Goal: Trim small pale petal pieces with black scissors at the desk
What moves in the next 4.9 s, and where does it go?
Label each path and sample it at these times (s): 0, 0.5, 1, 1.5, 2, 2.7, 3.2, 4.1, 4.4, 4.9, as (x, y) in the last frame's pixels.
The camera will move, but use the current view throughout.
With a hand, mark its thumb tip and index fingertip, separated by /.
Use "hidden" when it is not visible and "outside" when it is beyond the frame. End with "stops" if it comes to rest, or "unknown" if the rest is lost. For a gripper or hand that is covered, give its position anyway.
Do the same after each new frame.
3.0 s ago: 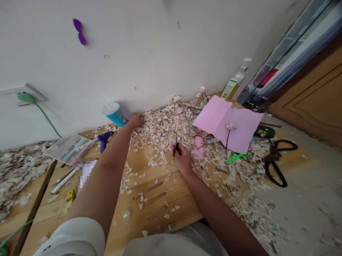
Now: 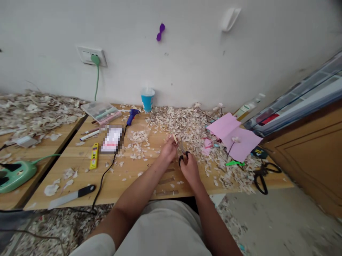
black-handled scissors with steel blades: (181, 151) (184, 153) (191, 151) (187, 143) (184, 136) (180, 139) (179, 141) stops
small pale petal piece: (175, 138) (179, 143) (178, 141) (179, 140) (168, 130) (165, 132) (164, 134) (166, 135) (166, 133) (168, 136)
left hand: (174, 136)/(173, 136) (181, 139)/(179, 143) (181, 141)/(181, 142) (178, 138)/(176, 140) (166, 129)/(163, 131) (169, 134)/(168, 134) (168, 134)/(167, 138) (170, 136)/(169, 140) (169, 134)/(169, 136) (167, 134)/(167, 136)
right hand: (182, 158)/(183, 155) (184, 158)/(183, 155) (191, 153)/(189, 153) unknown

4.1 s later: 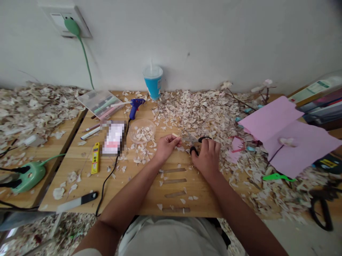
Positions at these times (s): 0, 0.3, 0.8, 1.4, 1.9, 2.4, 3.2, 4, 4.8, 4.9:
black-handled scissors with steel blades: (192, 143) (191, 143) (192, 143) (192, 143) (197, 142) (205, 139) (202, 142) (198, 140) (190, 143) (189, 144)
small pale petal piece: (176, 136) (177, 134) (179, 138) (180, 139) (181, 140) (185, 143) (189, 146) (184, 133) (180, 138) (180, 138)
left hand: (182, 138)/(181, 143) (181, 137)/(181, 137) (178, 136)/(177, 138) (183, 139)/(183, 142) (186, 140)/(184, 143) (188, 144)/(184, 143) (191, 149)/(190, 148) (181, 137)/(181, 136) (181, 138)/(180, 140) (181, 138)/(181, 140)
right hand: (194, 148)/(200, 141) (193, 148)/(198, 141) (193, 149)/(199, 141) (194, 149)/(201, 142) (196, 146)/(202, 141) (194, 144)/(194, 141) (192, 146)/(194, 141) (194, 147)/(198, 141) (192, 149)/(191, 149) (192, 149)/(192, 150)

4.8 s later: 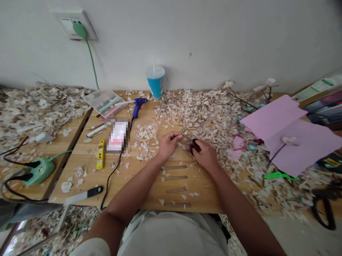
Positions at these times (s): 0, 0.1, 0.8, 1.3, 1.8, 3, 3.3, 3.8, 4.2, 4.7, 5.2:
left hand: (182, 136)/(182, 138) (182, 136)/(182, 138) (182, 136)/(182, 135) (184, 137)/(183, 137) (181, 135)/(180, 133) (183, 136)/(175, 132) (183, 137)/(175, 133) (183, 137)/(175, 134) (183, 137)/(175, 134) (184, 139)/(176, 134) (182, 138)/(180, 135)

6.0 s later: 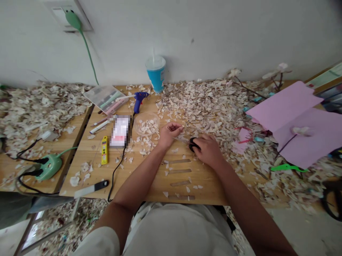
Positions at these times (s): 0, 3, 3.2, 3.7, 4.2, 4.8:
black-handled scissors with steel blades: (189, 142) (250, 167) (220, 152) (203, 129) (194, 134) (197, 134)
left hand: (184, 128)/(181, 128) (180, 137)/(183, 134) (182, 132)/(183, 129) (185, 126)/(180, 121) (184, 129)/(178, 119) (186, 130)/(179, 118)
right hand: (195, 145)/(195, 145) (217, 140)/(220, 135) (219, 141)/(217, 140) (202, 135)/(205, 132) (195, 142)/(196, 141) (201, 140)/(199, 137)

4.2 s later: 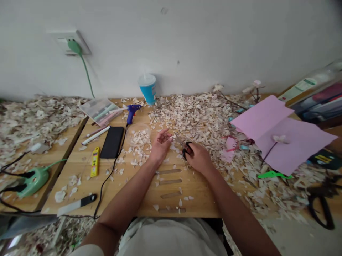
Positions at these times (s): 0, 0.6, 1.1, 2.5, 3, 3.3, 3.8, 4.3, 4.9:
black-handled scissors with steel blades: (184, 144) (187, 144) (188, 147) (191, 144) (183, 145) stops
small pale petal piece: (171, 139) (172, 140) (173, 142) (179, 144) (174, 141) stops
left hand: (173, 139)/(168, 130) (175, 141)/(169, 129) (176, 144)/(172, 131) (182, 147)/(178, 136) (174, 142)/(170, 135) (174, 142)/(170, 135) (174, 141)/(169, 134) (174, 141)/(168, 135) (175, 143)/(170, 135)

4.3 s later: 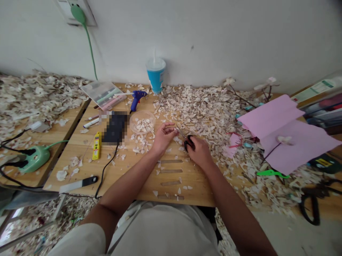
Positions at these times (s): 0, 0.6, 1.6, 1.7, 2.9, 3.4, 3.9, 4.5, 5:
left hand: (179, 131)/(174, 125) (180, 133)/(175, 125) (180, 131)/(178, 134) stops

